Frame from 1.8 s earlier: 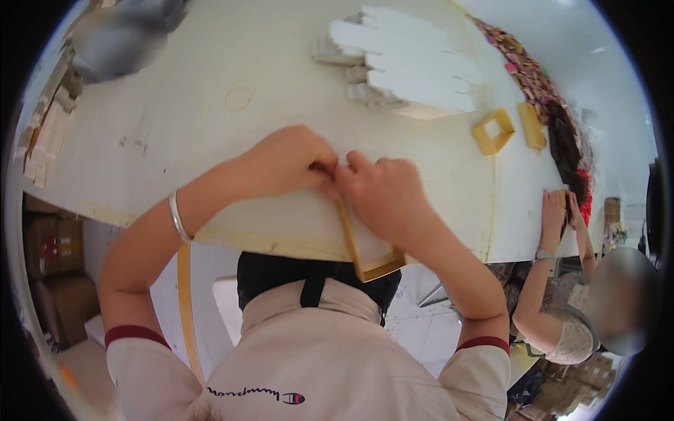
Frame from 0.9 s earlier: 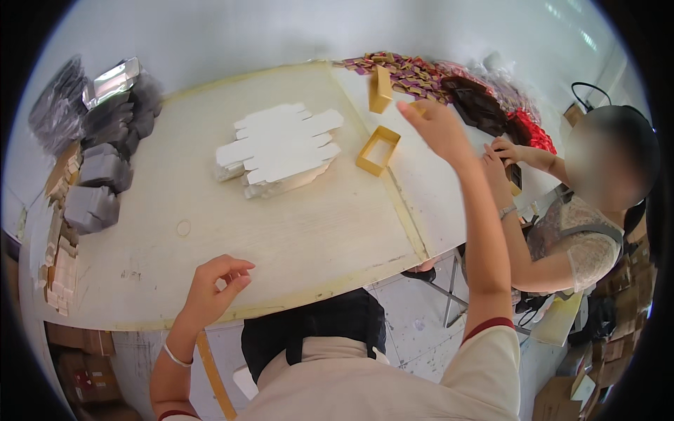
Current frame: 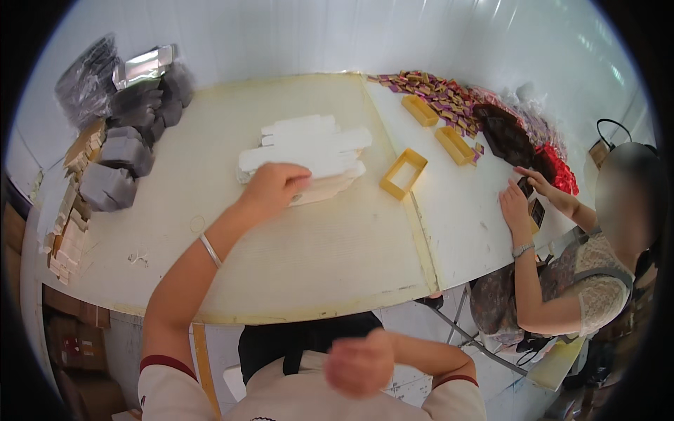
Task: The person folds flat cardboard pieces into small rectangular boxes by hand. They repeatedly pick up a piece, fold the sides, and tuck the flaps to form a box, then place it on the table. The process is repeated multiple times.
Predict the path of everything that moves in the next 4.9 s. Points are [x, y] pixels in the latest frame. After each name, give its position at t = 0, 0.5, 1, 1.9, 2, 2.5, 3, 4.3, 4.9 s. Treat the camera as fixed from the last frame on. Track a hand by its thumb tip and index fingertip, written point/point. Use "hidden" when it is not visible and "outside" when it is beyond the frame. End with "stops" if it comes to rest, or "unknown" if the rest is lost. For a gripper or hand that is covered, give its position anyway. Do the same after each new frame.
white and gold cardboard box blank: [305, 149] [311, 266] [300, 268] [301, 276] [301, 275] [298, 289] [288, 298] [281, 288] [282, 286]
left hand: [303, 179]/[305, 173] [291, 311]/[297, 307] [299, 308]/[299, 302] [299, 315]/[297, 307] [298, 311]/[296, 307] [285, 320]/[274, 304] [276, 272]/[287, 268] [289, 326]/[281, 311] [252, 279]/[261, 257]
right hand: [334, 369]/[330, 371] [352, 308]/[348, 306] [326, 299]/[334, 296] [334, 316]/[327, 310] [334, 316]/[329, 313] [307, 336]/[293, 307] [323, 332]/[317, 317] [308, 316]/[305, 304] [315, 308]/[304, 301]

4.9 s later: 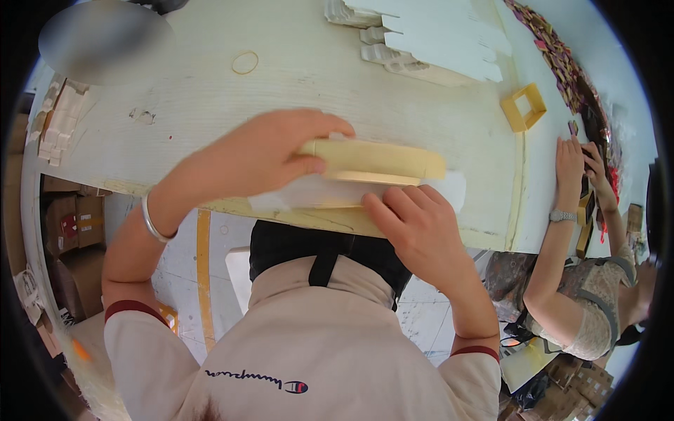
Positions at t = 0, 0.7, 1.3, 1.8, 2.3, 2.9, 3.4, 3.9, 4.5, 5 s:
white and gold cardboard box blank: [360, 181] [379, 179] [378, 178] [375, 177] [378, 172] [380, 165] [379, 164] [386, 164] [394, 184] [368, 178]
left hand: [316, 160]/[342, 131] [313, 225]/[348, 217] [360, 235]/[366, 225] [356, 232]/[364, 228] [365, 232]/[361, 221] [359, 224]/[361, 201] [350, 231]/[350, 227] [342, 224]/[347, 215] [362, 241]/[370, 205] [331, 187]/[363, 183]
right hand: [387, 220]/[380, 209] [370, 243]/[379, 234] [370, 238]/[382, 229] [381, 249]/[370, 237] [380, 251]/[376, 237] [381, 228]/[390, 207] [378, 239]/[377, 225] [384, 238]/[384, 230] [394, 232]/[392, 206] [405, 223]/[392, 197]

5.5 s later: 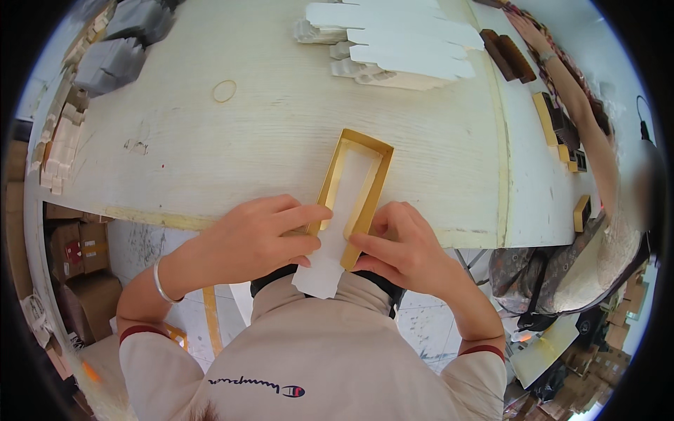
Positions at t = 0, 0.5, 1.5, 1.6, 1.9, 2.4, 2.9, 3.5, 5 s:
white and gold cardboard box blank: [348, 195] [336, 181] [335, 169] [329, 169] [324, 167] [331, 159] [331, 157] [332, 166] [353, 181]
left hand: [301, 260]/[309, 247] [339, 241]/[337, 227] [321, 228]/[315, 221] [322, 226]/[316, 223] [318, 226]/[313, 208] [320, 217]/[318, 190] [305, 218]/[314, 210] [314, 225]/[313, 215] [325, 239]/[321, 220]
right hand: [358, 267]/[352, 241] [350, 236]/[354, 230] [349, 232]/[349, 195] [344, 227]/[346, 198] [343, 230]/[342, 204] [349, 228]/[333, 201] [342, 221]/[337, 210] [350, 230]/[349, 218] [362, 248]/[353, 236]

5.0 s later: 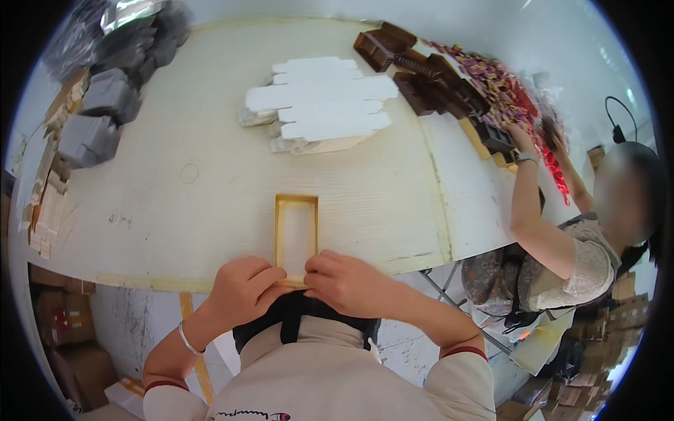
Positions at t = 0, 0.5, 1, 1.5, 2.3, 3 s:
white and gold cardboard box blank: [296, 238] [425, 47] [406, 33] [406, 33] hidden hidden
white and gold cardboard box blank: [322, 98] [322, 98] [320, 99] [327, 74] [307, 222] [308, 232]
left hand: [286, 289]/[279, 273] [288, 291]/[279, 271] [281, 273]/[273, 260] [287, 263]/[282, 252] [293, 260]/[297, 249] [292, 270]/[296, 262]
right hand: [319, 291]/[309, 283] [394, 116]/[394, 70] [348, 141]/[346, 118] [371, 108]/[365, 96] [332, 267]/[331, 252] [333, 271]/[326, 259]

